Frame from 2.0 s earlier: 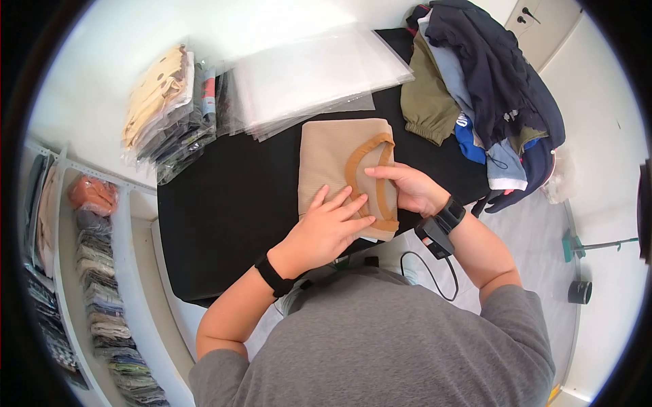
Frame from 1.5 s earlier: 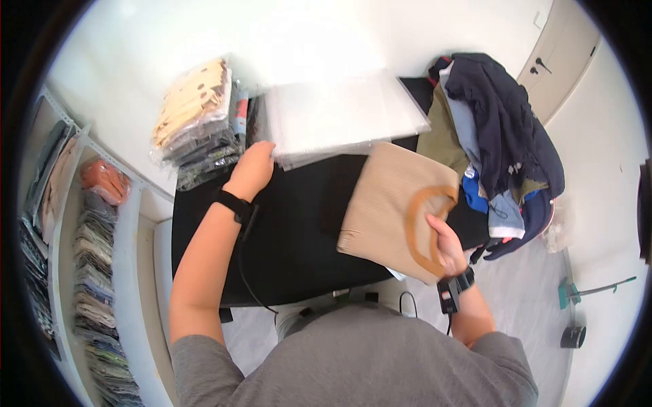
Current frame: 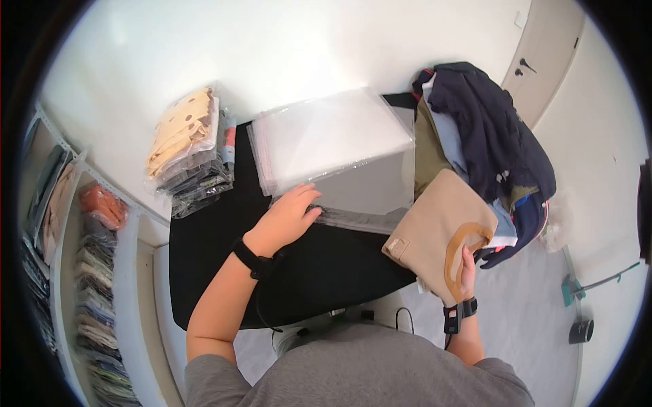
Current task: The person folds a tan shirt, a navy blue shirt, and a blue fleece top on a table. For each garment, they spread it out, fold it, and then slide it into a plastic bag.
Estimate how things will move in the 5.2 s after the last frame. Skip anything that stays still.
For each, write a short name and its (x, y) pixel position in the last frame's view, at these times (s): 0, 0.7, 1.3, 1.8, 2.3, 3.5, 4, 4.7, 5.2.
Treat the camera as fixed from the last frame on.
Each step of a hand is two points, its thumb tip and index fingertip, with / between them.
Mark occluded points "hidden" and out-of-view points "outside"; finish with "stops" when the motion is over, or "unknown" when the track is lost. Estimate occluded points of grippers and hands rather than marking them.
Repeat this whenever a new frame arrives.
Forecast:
folded tan shirt: (440, 234) (447, 249) (384, 266) (381, 232) (373, 230) (327, 144) stops
clear plastic bag: (359, 183) (351, 199) (358, 193) (338, 197) (336, 190) (343, 182) stops
left hand: (320, 211)/(319, 196) (319, 260)/(322, 236) (323, 245)/(342, 216) (321, 260)/(338, 235) (369, 288)/(358, 262) (360, 283)/(352, 258) (354, 282)/(350, 266) (290, 151)/(282, 173) (294, 159)/(291, 157)
right hand: (465, 247)/(451, 237) (474, 260)/(459, 249) (412, 263)/(394, 256) (398, 240)/(388, 232) (393, 241)/(380, 232) (332, 146)/(324, 143) (335, 166)/(329, 164) (363, 137)/(377, 150) (373, 152)/(371, 141)

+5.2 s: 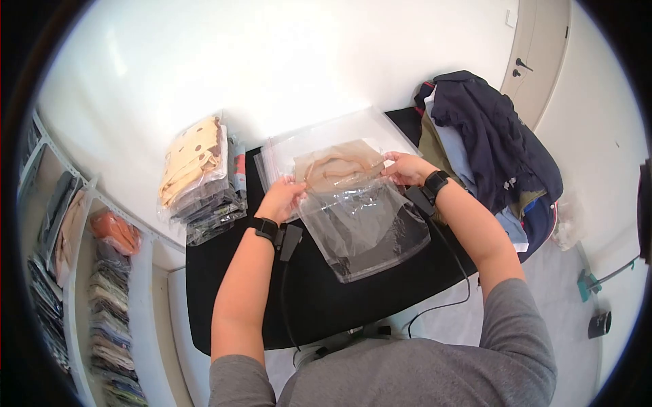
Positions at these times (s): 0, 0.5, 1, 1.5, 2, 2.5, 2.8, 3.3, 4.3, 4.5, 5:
folded tan shirt: (339, 167) (337, 236) (339, 240) (334, 264) (337, 261) (330, 256) (331, 256) (332, 253) (340, 250) (341, 249) (339, 255)
clear plastic bag: (351, 201) (347, 279) (347, 286) (334, 265) (335, 256) (328, 254) (330, 252) (331, 250) (339, 247) stops
left hand: (305, 185)/(301, 183) (283, 276)/(285, 275) (292, 312)/(301, 298) (271, 288)/(286, 302) (272, 283)/(276, 299) (310, 278)/(308, 252) (328, 290)/(333, 253) (328, 286)/(333, 251) (332, 272)/(336, 234) (332, 272)/(335, 235) (328, 269)/(336, 232)
right hand: (381, 172)/(378, 162) (405, 257)/(401, 247) (415, 271)/(404, 266) (408, 258)/(407, 271) (414, 251)/(416, 248) (350, 281)/(343, 259) (359, 280)/(341, 256) (359, 278)/(342, 254) (364, 265)/(347, 243) (364, 265)/(347, 242) (390, 288)/(366, 269)

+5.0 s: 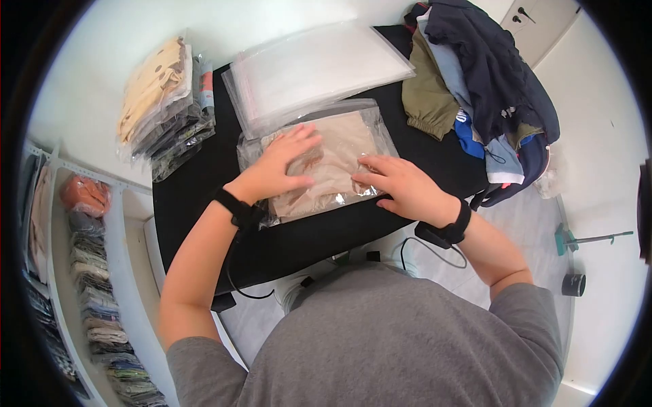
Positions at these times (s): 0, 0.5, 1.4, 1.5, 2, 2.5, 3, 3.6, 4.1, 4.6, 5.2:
folded tan shirt: (326, 165) (323, 162) (301, 157) (304, 155) (313, 178) (315, 181) (201, 127) (142, 67) (146, 73) stops
clear plastic bag: (323, 161) (317, 158) (295, 157) (298, 156) (313, 184) (313, 187) (201, 133) (140, 73) (146, 75) stops
left hand: (312, 182)/(320, 139) (281, 221)/(290, 190) (209, 178)/(233, 176) (234, 191)/(243, 187) (237, 193)/(249, 206) (257, 195)/(265, 196) (129, 190)/(144, 160) (128, 90)/(131, 88) (146, 120)/(155, 113) (214, 142)/(214, 148) (230, 135)/(226, 146)
right hand: (384, 204)/(358, 181) (382, 201)/(368, 178) (364, 165)/(355, 157) (362, 162)/(356, 158) (380, 157)/(375, 170) (372, 162)/(369, 165) (330, 51)/(301, 66) (401, 155)/(386, 152) (396, 158)/(383, 156) (462, 85)/(458, 81) (508, 20)/(507, 23)

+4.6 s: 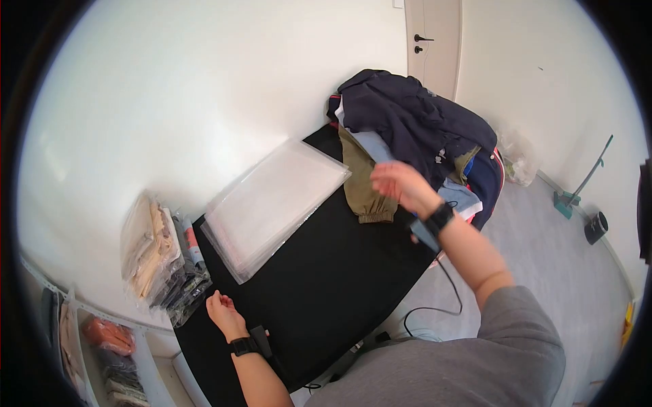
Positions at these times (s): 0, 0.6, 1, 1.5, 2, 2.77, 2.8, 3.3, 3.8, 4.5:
navy blue shirt: (418, 120) (414, 113) (383, 242) (363, 288) (342, 272) (316, 322) (316, 323) (314, 321) outside (329, 278)
left hand: (214, 290)/(216, 295) (224, 283)/(224, 293) (270, 302)/(298, 285) (319, 322)/(324, 309) (234, 327)/(217, 305) (263, 373)/(247, 344) (263, 372)/(244, 343) (238, 349)/(238, 339) unknown
right hand: (381, 171)/(377, 168) (393, 79)/(395, 80) (342, 339)/(312, 326) (389, 219)/(397, 198) (458, 124)/(447, 120) (402, 271)/(375, 252) (399, 274)/(369, 257) (388, 281)/(375, 274) outside (407, 196)/(407, 198)

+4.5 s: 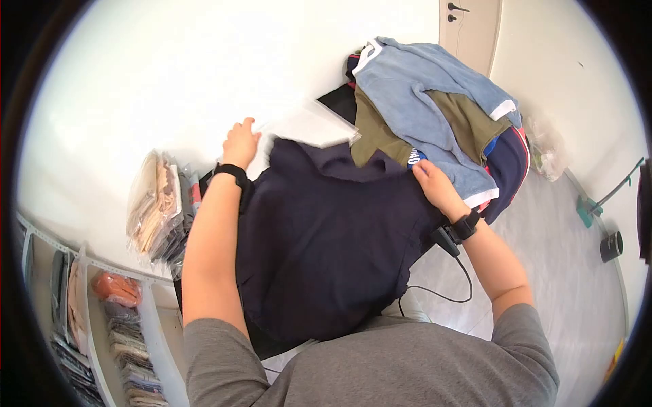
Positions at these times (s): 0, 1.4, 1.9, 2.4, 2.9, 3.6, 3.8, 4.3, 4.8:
navy blue shirt: (326, 244) (336, 229) (317, 241) (311, 245) (301, 256) (319, 249) (317, 259) (321, 294) (305, 289)
left hand: (258, 134)/(251, 123) (295, 131)/(287, 122) (215, 272)/(206, 271) (220, 271)/(211, 276) (196, 283)/(195, 291) (329, 337)/(324, 327) (333, 341)/(327, 326) (286, 389)/(287, 377) (256, 387)/(261, 373)
right hand: (415, 168)/(416, 170) (408, 160)/(407, 163) (423, 203)/(428, 200) (428, 199)/(435, 195) (429, 195)/(435, 195) (430, 201)/(435, 203) (429, 204)/(435, 205) (431, 250)/(424, 243) (420, 196)/(410, 201)

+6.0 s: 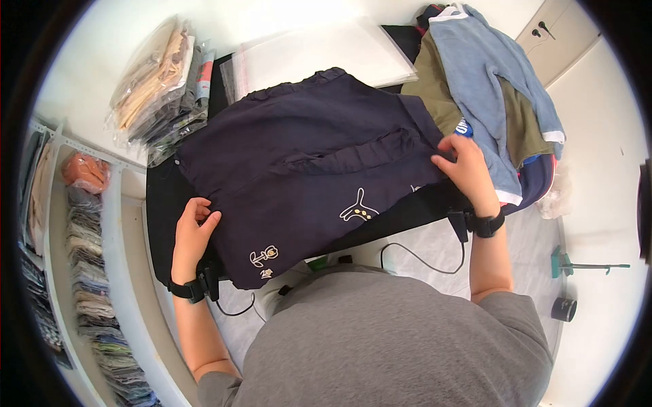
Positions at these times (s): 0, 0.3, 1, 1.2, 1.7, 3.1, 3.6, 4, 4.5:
navy blue shirt: (311, 168) (296, 175) (300, 166) (299, 171) (293, 168) (308, 190) (312, 185) (287, 201) (287, 200)
left hand: (217, 215)/(208, 207) (212, 226)/(207, 222) (184, 143)/(181, 142) (195, 150)/(186, 138) (165, 159)/(166, 145) (224, 219)/(226, 215) (207, 221)/(200, 202) (170, 231)/(176, 225) (180, 233)/(186, 227)
right hand: (437, 160)/(444, 146) (406, 147)/(403, 133) (332, 80)/(332, 70) (324, 87)/(323, 73) (363, 75)/(358, 65) (318, 230)/(306, 203) (324, 236)/(309, 212) (379, 212)/(374, 196) (368, 129)/(368, 136)

